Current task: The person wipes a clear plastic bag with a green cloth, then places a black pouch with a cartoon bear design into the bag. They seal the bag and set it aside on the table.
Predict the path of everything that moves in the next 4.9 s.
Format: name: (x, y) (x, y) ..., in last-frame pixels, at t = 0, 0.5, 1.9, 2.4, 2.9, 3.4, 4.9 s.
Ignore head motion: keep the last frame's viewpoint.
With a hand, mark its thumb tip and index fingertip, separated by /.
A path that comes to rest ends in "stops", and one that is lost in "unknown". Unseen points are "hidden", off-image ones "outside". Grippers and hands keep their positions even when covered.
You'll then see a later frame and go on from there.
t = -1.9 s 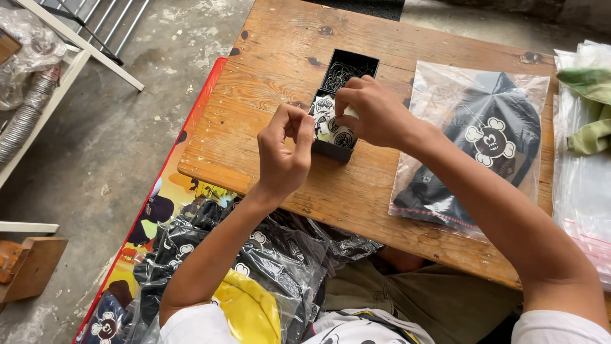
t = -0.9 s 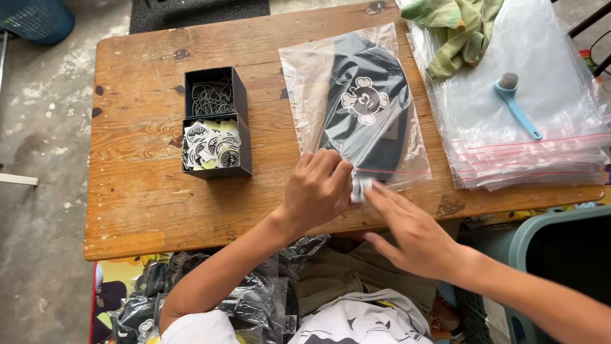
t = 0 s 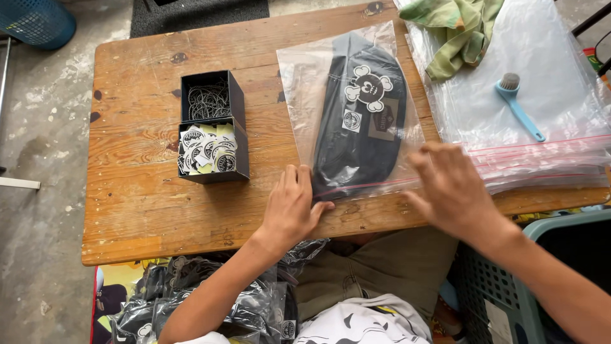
left hand: (330, 208)/(309, 178) (334, 197)/(312, 174) (310, 196)/(310, 188) (315, 199)/(310, 188) (320, 198)/(320, 195) (314, 201)/(317, 197) (317, 203)/(316, 197)
right hand: (402, 190)/(405, 155) (435, 175)/(413, 168) (435, 169)/(436, 175) (437, 178)/(440, 181) (433, 178)/(433, 179) (426, 181)/(431, 182) (425, 185)/(423, 188)

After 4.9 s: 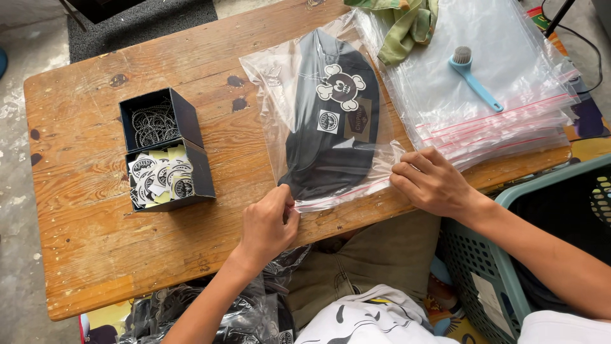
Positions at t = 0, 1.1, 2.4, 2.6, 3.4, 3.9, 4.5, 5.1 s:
right hand: (395, 176)/(394, 178) (378, 178)/(384, 183) (365, 185)/(370, 187) (366, 184)/(370, 187) (360, 189)/(366, 191) (354, 192)/(360, 193) (345, 192)/(354, 194) (342, 192)/(351, 195)

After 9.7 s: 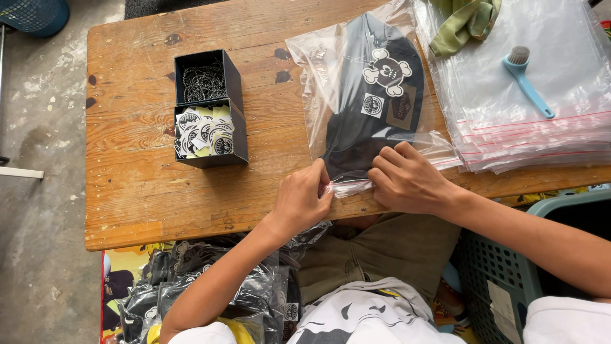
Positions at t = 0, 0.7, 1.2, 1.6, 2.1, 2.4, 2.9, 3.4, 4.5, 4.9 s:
right hand: (377, 178)/(380, 179) (369, 180)/(374, 182) (366, 183)/(371, 182) (362, 182)/(368, 182) (358, 183)/(367, 183) (357, 184)/(364, 184) (353, 183)/(360, 184) (350, 185)/(358, 184) (337, 192)/(348, 188) (332, 193)/(346, 186)

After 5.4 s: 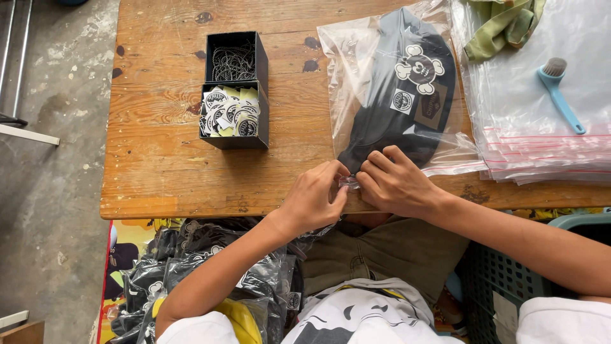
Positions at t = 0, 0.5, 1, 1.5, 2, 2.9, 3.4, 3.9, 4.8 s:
clear zip bag containing a black bear pouch: (397, 92) (397, 93) (383, 110) (406, 117) (435, 133) (383, 147) stops
left hand: (346, 191)/(347, 176) (346, 190)/(348, 176) (296, 194)/(307, 181) (365, 178)/(388, 150) (400, 171)/(421, 140) (394, 168)/(389, 166) (368, 186)/(362, 181) (391, 147)/(408, 98) (372, 143)/(396, 109)
right hand: (353, 185)/(368, 180) (350, 186)/(363, 180) (398, 74)/(414, 66) (443, 34)/(460, 45) (474, 97)/(511, 93) (365, 157)/(376, 126) (380, 175)/(388, 122) (360, 198)/(392, 128) (356, 188)/(380, 134)

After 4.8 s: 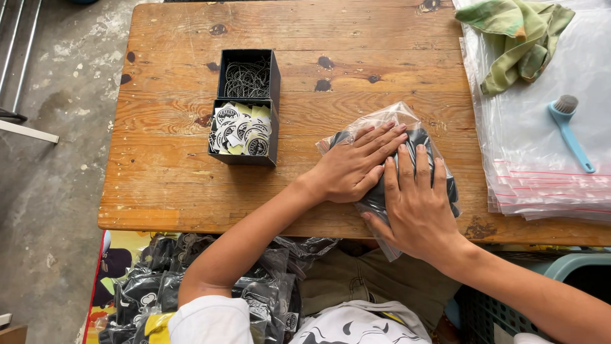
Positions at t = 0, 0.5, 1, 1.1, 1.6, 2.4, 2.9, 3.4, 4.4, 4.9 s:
clear zip bag containing a black bear pouch: (390, 174) (392, 174) (392, 176) (391, 176) (381, 178) (394, 183) (401, 185) (424, 191) (435, 191) (439, 192)
left hand: (381, 168)/(407, 136) (377, 173)/(402, 139) (377, 176)/(402, 141) (378, 176)/(402, 140) (391, 200)/(397, 191) (397, 205)/(398, 194) (411, 209)/(408, 194) (408, 228)/(420, 205) (350, 145)/(348, 151) (352, 140)/(353, 147)
right hand: (363, 213)/(390, 160) (367, 206)/(388, 162) (367, 206)/(387, 165) (366, 205)/(386, 165) (369, 171)/(392, 162) (326, 142)/(333, 141) (333, 137)/(347, 137) (341, 129)/(355, 131) (351, 129)/(359, 131) (353, 130)/(357, 132)

